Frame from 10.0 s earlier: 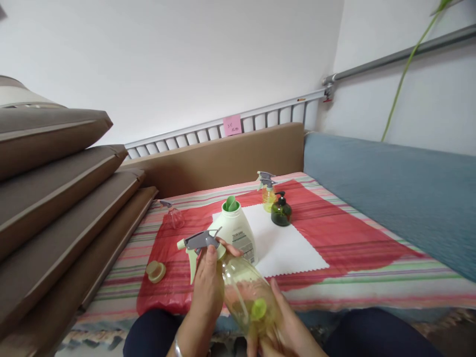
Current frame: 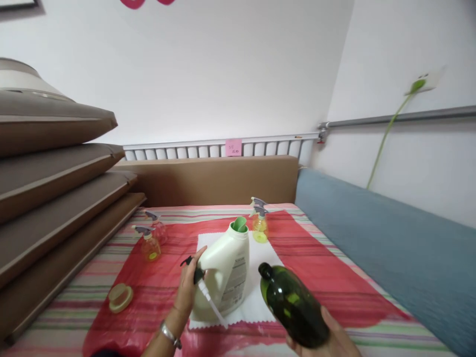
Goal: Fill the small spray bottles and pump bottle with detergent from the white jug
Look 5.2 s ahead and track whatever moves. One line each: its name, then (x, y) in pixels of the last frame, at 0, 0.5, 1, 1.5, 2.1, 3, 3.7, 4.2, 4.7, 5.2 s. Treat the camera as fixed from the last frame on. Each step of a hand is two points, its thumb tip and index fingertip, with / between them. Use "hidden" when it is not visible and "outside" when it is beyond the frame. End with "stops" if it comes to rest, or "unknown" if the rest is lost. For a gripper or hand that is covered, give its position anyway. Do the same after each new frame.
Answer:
dark green bottle: (294, 305) (313, 235) (310, 226) (309, 218) (276, 219) (259, 250) (267, 314) (249, 322) (228, 331) (231, 334)
black pump head with tube: (196, 272) (216, 268) (224, 265) (228, 264) (229, 266) (185, 272) (165, 269) (153, 282) (182, 298) (185, 294)
white detergent jug: (225, 271) (240, 266) (246, 265) (249, 265) (251, 267) (217, 272) (220, 265) stops
left hand: (198, 260)/(205, 252) (220, 257)/(226, 246) (230, 255)/(234, 243) (231, 252)/(236, 240) (231, 254)/(237, 240) (184, 258)/(197, 253) (164, 257)/(179, 252) (148, 268)/(169, 259) (182, 285)/(206, 289) (187, 280)/(204, 290)
right hand: (321, 297)/(307, 290) (332, 230)/(321, 227) (323, 217)/(316, 214) (308, 208)/(307, 202) (285, 236)/(266, 208) (273, 241)/(263, 242) (289, 298)/(273, 297) unknown

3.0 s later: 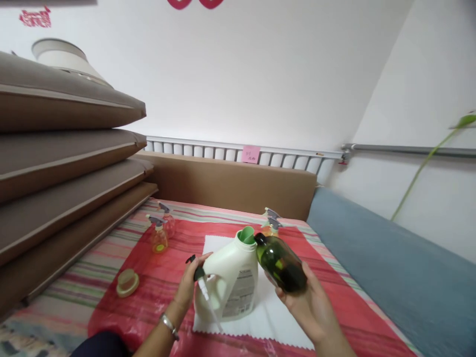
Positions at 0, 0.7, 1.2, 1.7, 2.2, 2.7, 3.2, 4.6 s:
dark green bottle: (281, 264) (284, 334) (267, 337) (247, 342) (252, 347) (252, 352) outside outside
black pump head with tube: (198, 271) (181, 264) (173, 275) (203, 298) (206, 294) (210, 293) (207, 289) (199, 287)
left hand: (198, 256)/(211, 253) (180, 252)/(194, 249) (170, 260)/(189, 255) (204, 284)/(227, 293) (209, 280)/(225, 294) (218, 287)/(226, 292) (216, 288)/(221, 294) (214, 294)/(214, 295)
right hand: (298, 258)/(285, 256) (312, 322)/(292, 316) unknown

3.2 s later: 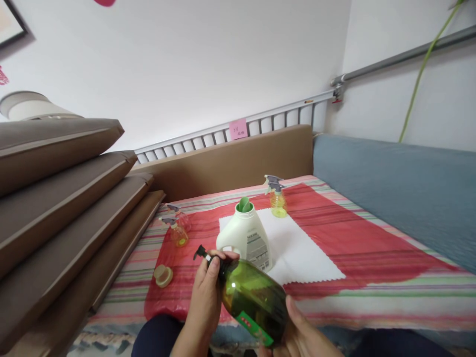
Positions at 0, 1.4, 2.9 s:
dark green bottle: (254, 300) (245, 305) (238, 303)
black pump head with tube: (210, 259) (202, 259) (202, 265)
left hand: (217, 256)/(224, 259) (215, 260)/(218, 262) (213, 267)/(219, 267)

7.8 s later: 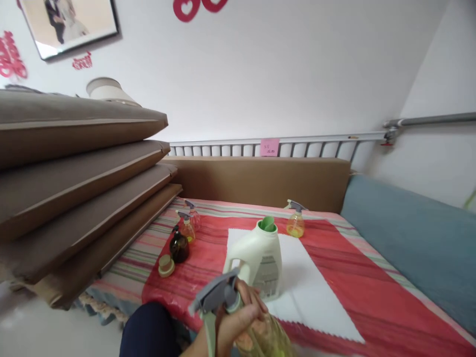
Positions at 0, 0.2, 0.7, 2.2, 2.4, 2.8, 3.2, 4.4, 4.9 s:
white detergent jug: (257, 261) (257, 261) (257, 261) (257, 261) (257, 261) (258, 262) (268, 262) (282, 263) (283, 263)
yellow spray bottle: (266, 338) (264, 346) (264, 341) hidden hidden hidden (357, 306) (365, 226) (356, 215)
grey trigger spray head with tube: (218, 297) (208, 291) (206, 285) (205, 269) (180, 245) (218, 252) (230, 243) (247, 240) (248, 241)
left hand: (252, 301)/(255, 302) (247, 299)/(246, 303) (232, 279)/(241, 293) (217, 254)/(231, 267) (194, 234)/(212, 240) (228, 245)/(234, 243) (241, 239)/(248, 238) (257, 238)/(264, 238) (260, 240)/(265, 238)
right hand: (269, 318)/(254, 297) outside/(259, 314) outside/(270, 314) unknown

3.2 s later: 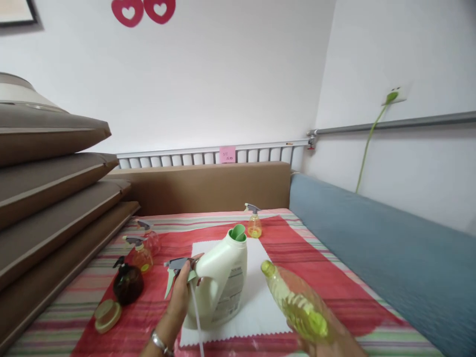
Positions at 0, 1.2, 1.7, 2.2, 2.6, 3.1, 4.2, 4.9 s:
white detergent jug: (220, 280) (234, 276) (235, 276) (223, 280) (209, 284) (202, 285) (210, 272) (210, 272)
yellow spray bottle: (296, 302) (294, 224) (286, 216) (234, 219) (210, 213) (204, 214) hidden (206, 324)
grey trigger spray head with tube: (181, 268) (201, 259) (203, 259) (188, 264) (172, 274) (171, 274) (118, 280) (140, 291)
left hand: (193, 259)/(202, 256) (210, 254)/(220, 251) (213, 256)/(221, 251) (198, 259)/(209, 254) (182, 266)/(195, 262) (177, 267)/(192, 263) (125, 265)/(148, 251) (155, 282)/(173, 277)
right hand: (325, 297)/(306, 283) (302, 210)/(304, 214) (281, 207)/(290, 198) (239, 227)/(224, 206) (209, 221)/(202, 198) (199, 221)/(196, 199) unknown

